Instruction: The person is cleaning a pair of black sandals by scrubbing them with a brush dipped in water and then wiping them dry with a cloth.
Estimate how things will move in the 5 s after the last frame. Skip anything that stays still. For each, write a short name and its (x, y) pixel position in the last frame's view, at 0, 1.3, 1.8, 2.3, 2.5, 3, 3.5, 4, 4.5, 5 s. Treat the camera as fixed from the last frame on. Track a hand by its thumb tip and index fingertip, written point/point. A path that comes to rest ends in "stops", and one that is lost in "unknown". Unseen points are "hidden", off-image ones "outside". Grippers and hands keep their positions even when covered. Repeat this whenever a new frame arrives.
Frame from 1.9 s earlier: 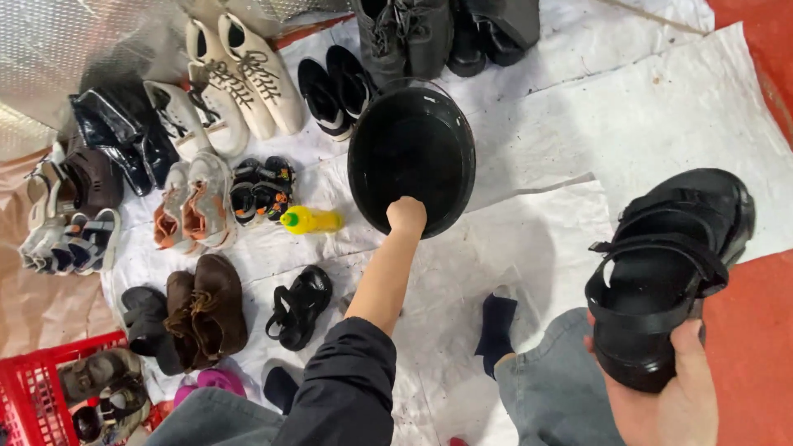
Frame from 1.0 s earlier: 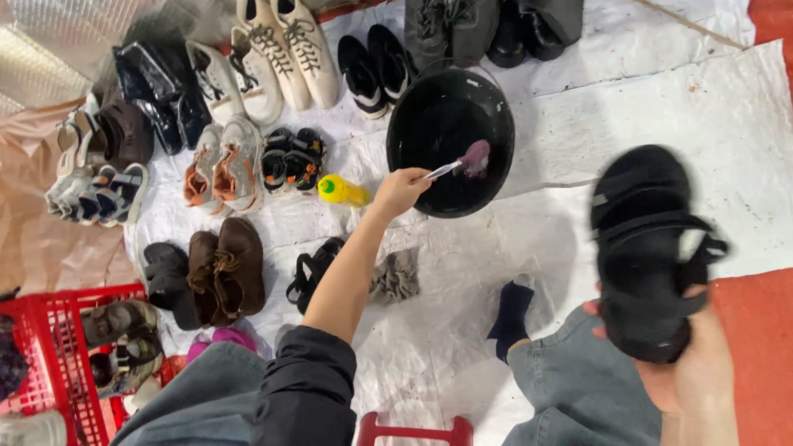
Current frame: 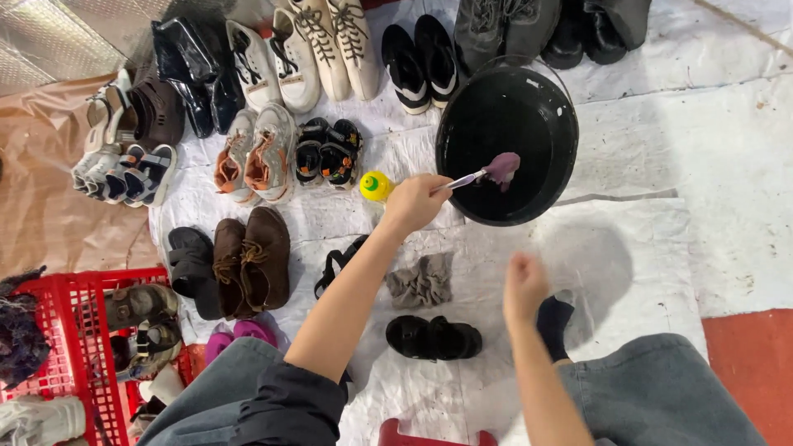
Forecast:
white and purple toothbrush: (463, 181) (329, 270) (331, 274) (328, 282) (329, 285) (348, 296) (339, 288) (354, 304) (346, 302) (346, 297)
purple and gray cloth: (503, 168) hidden hidden (519, 169) (523, 171) (537, 176) (552, 132) (560, 140) (561, 146) (545, 147)
left hand: (449, 192)/(450, 182) (300, 303)/(316, 288) (311, 305)/(320, 290) (307, 311)/(315, 295) (310, 315)/(315, 297) (328, 325)/(330, 314) (328, 316)/(325, 308) (342, 324)/(343, 312) (347, 320)/(341, 304) (344, 319)/(356, 294)
right hand: (517, 259)/(515, 259) (531, 201)/(532, 201) (525, 194)/(525, 183) (522, 169)/(530, 168) (527, 207)/(527, 207) (549, 140)/(557, 145) (540, 139)/(563, 101) (590, 127)/(586, 118) (576, 141)/(589, 143) (550, 131)/(560, 137)

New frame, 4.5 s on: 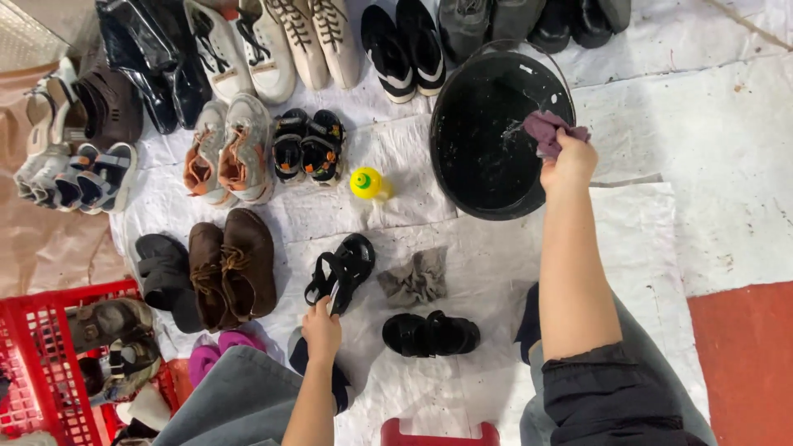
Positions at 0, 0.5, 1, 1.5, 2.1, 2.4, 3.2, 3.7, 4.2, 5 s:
purple and gray cloth: (549, 131) (540, 135) (557, 116) (559, 111) (553, 107) (550, 105) (559, 108) (564, 94) (560, 109) (546, 122)
left hand: (336, 316)/(328, 300) (340, 323)/(351, 296) (388, 335)/(402, 308) (388, 339)/(409, 311) (377, 340)/(407, 300) (371, 329)/(404, 284) (379, 323)/(408, 288) (387, 317)/(406, 287) (391, 316)/(405, 299) (398, 315)/(406, 295)
right hand: (565, 127)/(576, 128) (545, 119)/(555, 124) (556, 95)/(558, 96) (548, 94)/(539, 109) (580, 81)/(558, 123) (532, 107)/(581, 84) (580, 82)/(566, 79) (575, 69)/(562, 79) (624, 74)/(583, 107) (619, 67)/(582, 110)

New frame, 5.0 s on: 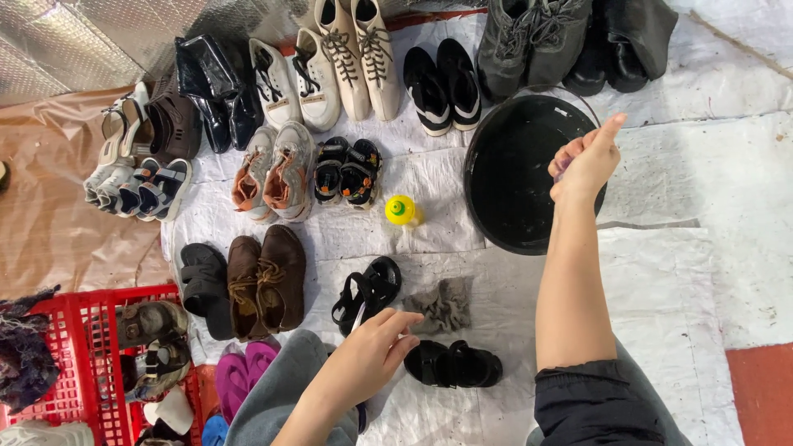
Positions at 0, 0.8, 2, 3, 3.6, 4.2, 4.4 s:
purple and gray cloth: (564, 165) (587, 146) (452, 304) (473, 248) (494, 249) (539, 284) (539, 313)
left hand: (412, 340)/(421, 321) (414, 339)/(421, 322) (452, 308)/(442, 293) (375, 271)/(389, 260) (447, 278)/(462, 257) (458, 270)/(468, 227) (506, 306)/(553, 298)
right hand: (633, 118)/(599, 155) (587, 144)/(598, 126) (464, 276)/(445, 222) (583, 211)/(584, 201) (572, 219)/(569, 205) (521, 287)/(512, 255) (510, 300)/(506, 278)

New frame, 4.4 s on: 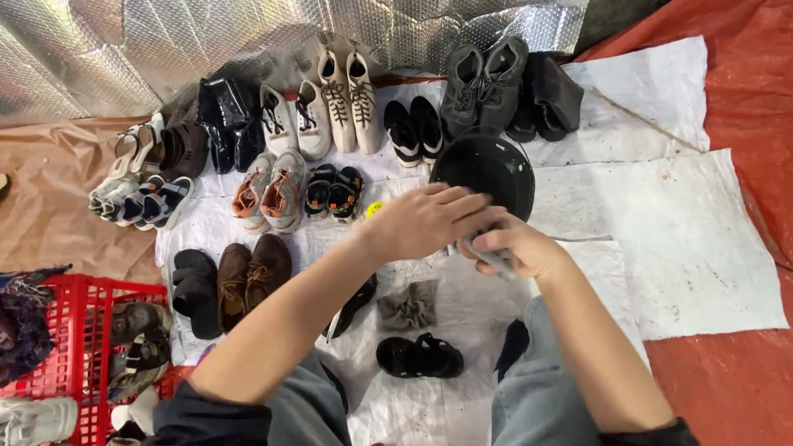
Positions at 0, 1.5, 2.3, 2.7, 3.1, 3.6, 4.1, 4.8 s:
purple and gray cloth: (493, 256) (512, 199) (520, 216) (497, 183) (497, 189) (509, 191) (495, 189) (492, 205)
left hand: (470, 216)/(496, 206) (496, 165)/(523, 148) (498, 173)/(515, 182) (496, 187)/(505, 151) (494, 191)/(496, 157) (479, 189)/(509, 180) (492, 197)/(497, 166) (480, 214)/(473, 177)
right hand: (474, 248)/(471, 234) (507, 170)/(494, 186) (499, 199)/(492, 206) (503, 177)/(508, 170) (500, 195)/(503, 174) (496, 193)/(493, 189) (493, 189)/(503, 176) (493, 210)/(487, 189)

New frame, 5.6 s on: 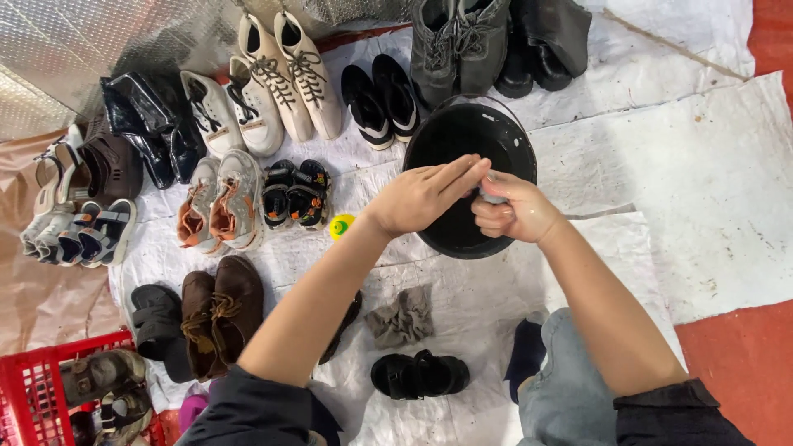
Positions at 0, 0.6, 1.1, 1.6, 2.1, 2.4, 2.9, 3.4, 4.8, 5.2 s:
purple and gray cloth: (491, 193) (486, 163) (495, 182) (470, 197) (474, 178) (465, 195) hidden hidden (489, 186) (496, 212)
left hand: (465, 182)/(486, 159) (461, 174)/(466, 122) (479, 155)/(512, 126) (476, 217)/(479, 191) (462, 203)/(468, 171) (444, 210)/(449, 183) (457, 183)/(483, 181) (469, 190)/(486, 154) (480, 223)/(481, 191) (489, 243)/(491, 198)
right hand: (487, 177)/(469, 180) (499, 141)/(485, 177) (493, 160)/(497, 189) (474, 174)/(492, 204) (474, 181)/(467, 167) (458, 200)/(456, 184) (464, 194)/(462, 191) (486, 161)/(494, 198) (569, 98)/(554, 106) (511, 192)/(501, 179)

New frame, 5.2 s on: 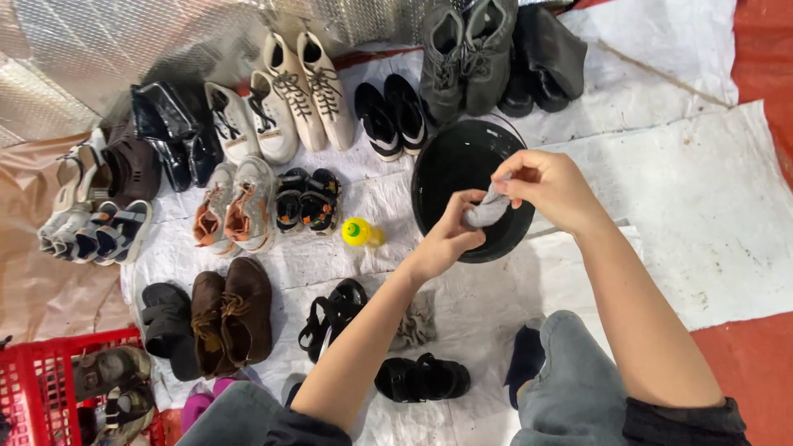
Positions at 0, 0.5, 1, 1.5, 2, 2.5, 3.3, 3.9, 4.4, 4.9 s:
black strap sandal: (423, 378) (423, 378) (423, 378) (423, 378) (423, 378) (423, 378) (423, 378) (423, 378) (451, 344) (438, 344)
purple and gray cloth: (488, 208) (441, 242) outside (115, 241) (339, 314) (305, 330) (290, 254) (277, 317) (307, 304) (314, 297)
left hand: (481, 237)/(484, 196) (414, 210)/(411, 220) (152, 330)/(147, 303) (155, 307)/(146, 307) (328, 284)/(323, 282) (256, 352)/(295, 294) (274, 312)/(269, 305) (289, 302)/(290, 295) (216, 310)/(221, 300) (202, 326)/(209, 312)
right hand: (502, 190)/(493, 178) (504, 263)/(505, 261) (518, 293)/(514, 265) (503, 295)/(498, 275) (340, 363)/(341, 299) (281, 301)/(323, 331) (299, 291)/(320, 281) (446, 271)/(446, 243) (455, 373)/(467, 360) (460, 328)/(455, 328)

